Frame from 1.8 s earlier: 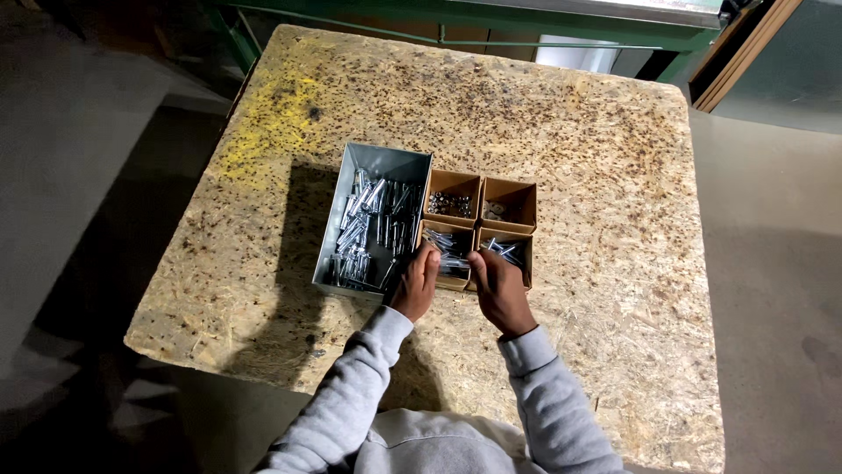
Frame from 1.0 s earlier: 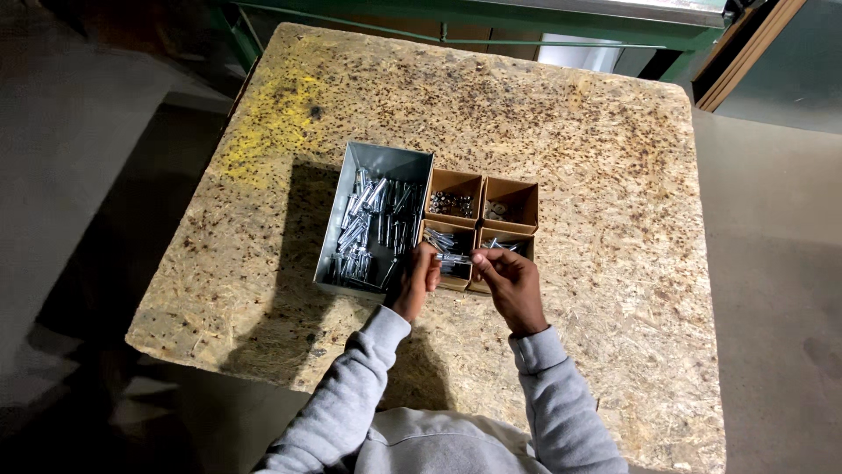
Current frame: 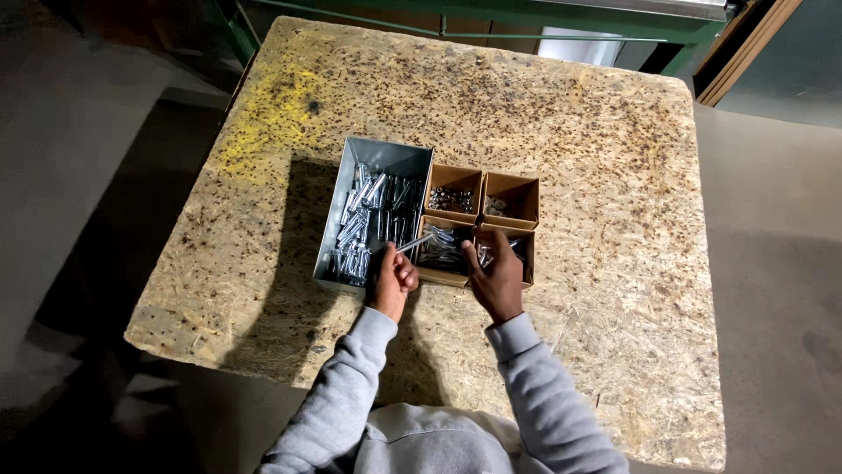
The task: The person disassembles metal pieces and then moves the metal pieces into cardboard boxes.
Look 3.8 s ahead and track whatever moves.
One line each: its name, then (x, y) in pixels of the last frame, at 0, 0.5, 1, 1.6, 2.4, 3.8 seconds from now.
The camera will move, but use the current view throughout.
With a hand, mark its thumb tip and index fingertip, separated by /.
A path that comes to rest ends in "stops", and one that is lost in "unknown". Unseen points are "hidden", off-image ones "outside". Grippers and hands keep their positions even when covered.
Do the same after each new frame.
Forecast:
shiny metal sleeve: (475, 251) (472, 246) (515, 248) hidden hidden hidden
steel anchor bolt: hidden hidden hidden (435, 249) (462, 269) (440, 271)
shiny metal sleeve: hidden hidden hidden (443, 250) (468, 268) (445, 268)
left hand: (388, 240)/(397, 260) (394, 236)/(395, 243) (397, 233)/(391, 227) (414, 250)/(420, 244) (448, 273)/(450, 277) (429, 261)/(416, 292)
right hand: (461, 241)/(473, 231) (494, 255)/(491, 249) (524, 255)/(530, 249) (481, 250)/(471, 268) (490, 258)/(489, 273) (457, 258)/(462, 259)

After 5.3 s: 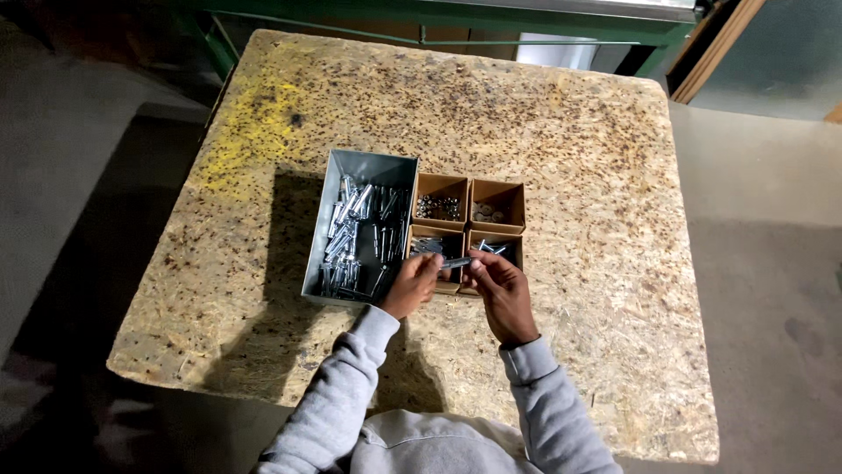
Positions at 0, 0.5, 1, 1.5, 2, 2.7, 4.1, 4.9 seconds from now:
steel anchor bolt: (451, 263) (452, 249) (449, 252) (449, 250) (411, 241) (432, 252) hidden hidden
shiny metal sleeve: (457, 263) (462, 251) (457, 254) (458, 252) (481, 249) hidden hidden hidden
left hand: (445, 250)/(437, 271) (438, 249)/(446, 249) (437, 250)/(440, 245) (430, 245)/(434, 242) (383, 240)/(388, 236) (412, 248)/(415, 245) (445, 279)/(453, 277) (456, 287)/(457, 277)
right hand: (474, 262)/(469, 251) (486, 256)/(483, 244) (472, 255)/(473, 247) (472, 257)/(475, 246) (494, 257)/(496, 247) (447, 261)/(449, 246) (476, 280)/(468, 308) (478, 276)/(475, 302)

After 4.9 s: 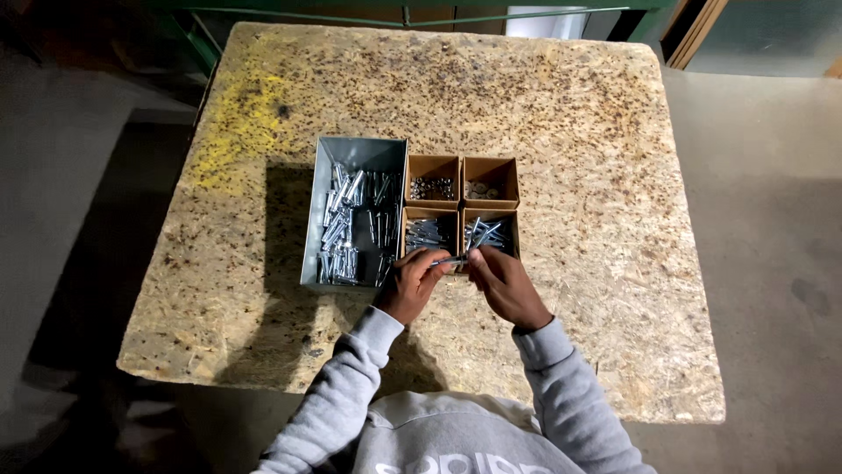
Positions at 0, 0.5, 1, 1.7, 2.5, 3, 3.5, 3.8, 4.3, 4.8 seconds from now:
steel anchor bolt: (447, 261) (441, 261) (441, 265) (440, 266) (406, 250) (428, 257) (416, 249) (418, 252) (423, 254) (405, 261)
shiny metal sleeve: (449, 261) (442, 261) (442, 265) (441, 266) (407, 249) (429, 256) (417, 248) (420, 251) (460, 226) (514, 199)
small steel washer: hidden hidden hidden hidden hidden (439, 250) (491, 203) hidden hidden hidden
left hand: (449, 264)/(449, 255) (443, 264)/(446, 258) (435, 253)/(425, 277) (439, 258)/(435, 267) (404, 249)/(410, 259) (435, 256)/(432, 264) (412, 249)/(418, 261) (418, 252)/(423, 260) (414, 241)/(416, 263) (400, 257)/(413, 265)
right hand: (470, 252)/(469, 278) (460, 266)/(462, 253) (457, 272)/(456, 258) (454, 269)/(453, 259) (442, 193)/(456, 170) (436, 256)/(433, 238) (488, 210)/(514, 174) (471, 198)/(483, 176) (471, 223)/(465, 214) (523, 196)/(516, 184)

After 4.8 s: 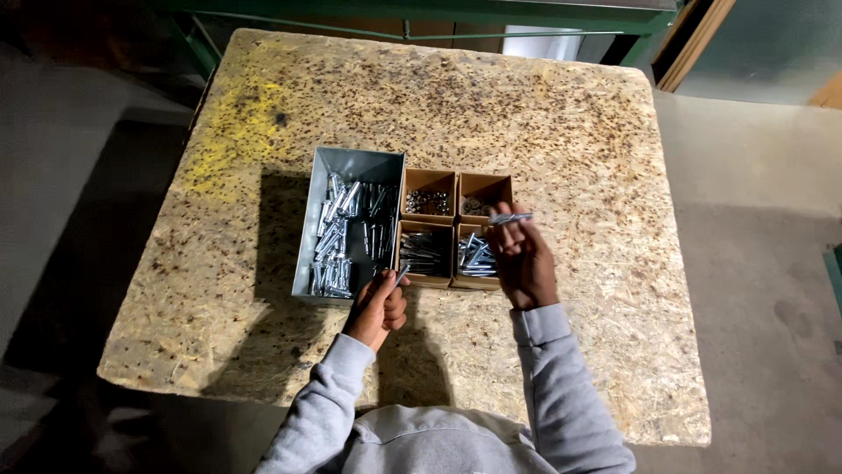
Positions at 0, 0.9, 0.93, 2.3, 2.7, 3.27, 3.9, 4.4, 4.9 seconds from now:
shiny metal sleeve: (510, 219) (449, 272) (461, 264) hidden hidden hidden hidden hidden hidden
steel anchor bolt: hidden hidden hidden hidden (404, 297) (420, 277) (454, 283) (439, 272) (397, 258)
shiny metal sleeve: hidden hidden hidden hidden (406, 297) (422, 277) (455, 282) (440, 271) (400, 256)
left hand: (395, 272)/(408, 280) (416, 279)/(424, 266) (414, 277)/(422, 265) (355, 251)/(345, 240) (419, 303)/(416, 282) (412, 273)/(414, 281) (445, 280)/(444, 283) (427, 275)/(433, 283) (389, 257)/(403, 265)
right hand: (520, 216)/(512, 203) (473, 253)/(460, 252) (483, 250)/(469, 247) (450, 291)/(447, 289) (424, 280)/(419, 311) (438, 263)/(436, 281) (462, 282)/(457, 258) (455, 271)/(453, 260) (440, 185)/(452, 177)

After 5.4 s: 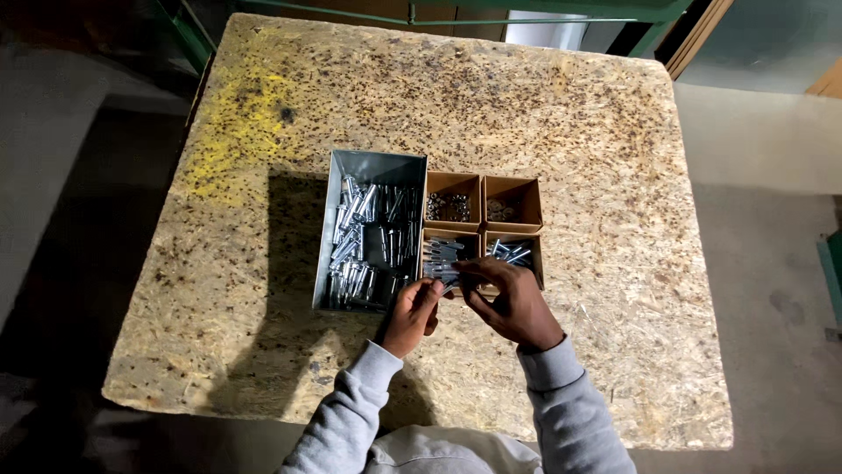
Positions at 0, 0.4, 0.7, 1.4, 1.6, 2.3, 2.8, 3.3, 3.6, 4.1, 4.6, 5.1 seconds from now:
steel anchor bolt: (443, 286) (444, 294) (456, 295) (450, 307) (431, 308) (463, 317) hidden hidden hidden hidden hidden hidden
shiny metal sleeve: (446, 284) (445, 293) (459, 294) (548, 258) (537, 274) (541, 279) (543, 282) hidden hidden hidden hidden hidden
small steel washer: (457, 280) (522, 269) hidden hidden hidden hidden hidden hidden hidden hidden hidden hidden
left hand: (441, 283)/(444, 294) (439, 293)/(449, 304) (453, 299)/(458, 298) (446, 311)/(459, 316) (430, 312)/(442, 315) (456, 324)/(462, 328) (402, 284)/(405, 279) (379, 280)/(375, 274) (423, 260)/(423, 259) (495, 304)/(494, 305) (489, 299)/(485, 303) (474, 293)/(474, 292)
right hand: (463, 291)/(452, 271) (503, 273)/(546, 248) (501, 216)/(535, 182) (566, 249)/(551, 235) (589, 265)/(536, 244) (480, 304)/(471, 296) (584, 269)/(554, 265) (574, 278)/(558, 274) (524, 281)/(515, 287) (509, 293)/(512, 303) (523, 283)/(518, 287) (511, 298)/(503, 288)

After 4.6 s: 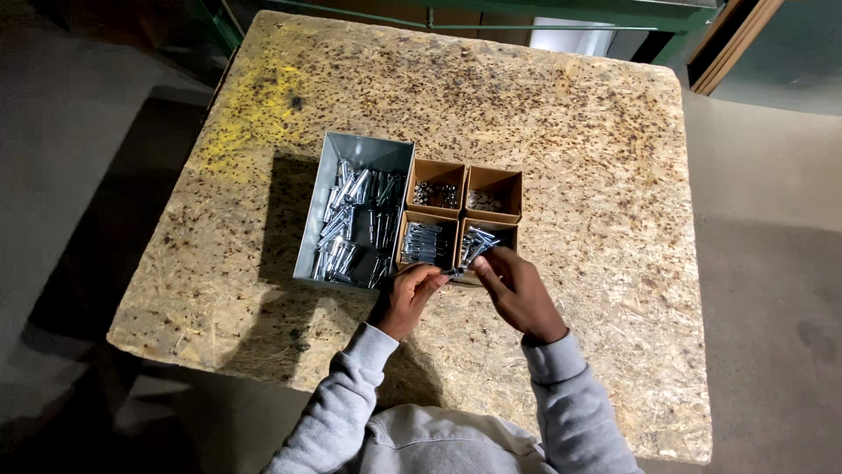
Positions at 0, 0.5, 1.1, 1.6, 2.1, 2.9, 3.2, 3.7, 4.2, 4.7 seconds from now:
steel anchor bolt: (451, 273) (443, 274) (412, 274) (410, 271) (425, 267) (449, 279) (420, 261) (394, 265) hidden hidden
shiny metal sleeve: (454, 273) (446, 274) (413, 273) (411, 270) (428, 266) (457, 278) (535, 224) (525, 213) (516, 204) (495, 259)
small steel nut: (467, 269) (457, 269) (457, 240) hidden hidden hidden hidden hidden hidden hidden
small steel washer: hidden hidden (420, 265) (465, 246) (516, 224) hidden hidden hidden hidden hidden
left hand: (444, 276)/(442, 281) (436, 273)/(438, 273) (406, 260)/(420, 289) (402, 261)/(416, 282) (418, 264)/(427, 279) (445, 281)/(450, 286) (406, 266)/(420, 274) (386, 271)/(397, 273) (405, 262)/(420, 256) (352, 241)/(355, 247)
right hand: (475, 262)/(475, 268) (457, 272)/(453, 264) (461, 238)/(452, 238) (454, 204)/(446, 188) (533, 220)/(512, 201) (463, 263)/(459, 276) (544, 225)/(535, 234) (431, 271)/(428, 262) (534, 201)/(524, 199) (505, 263)/(497, 261)

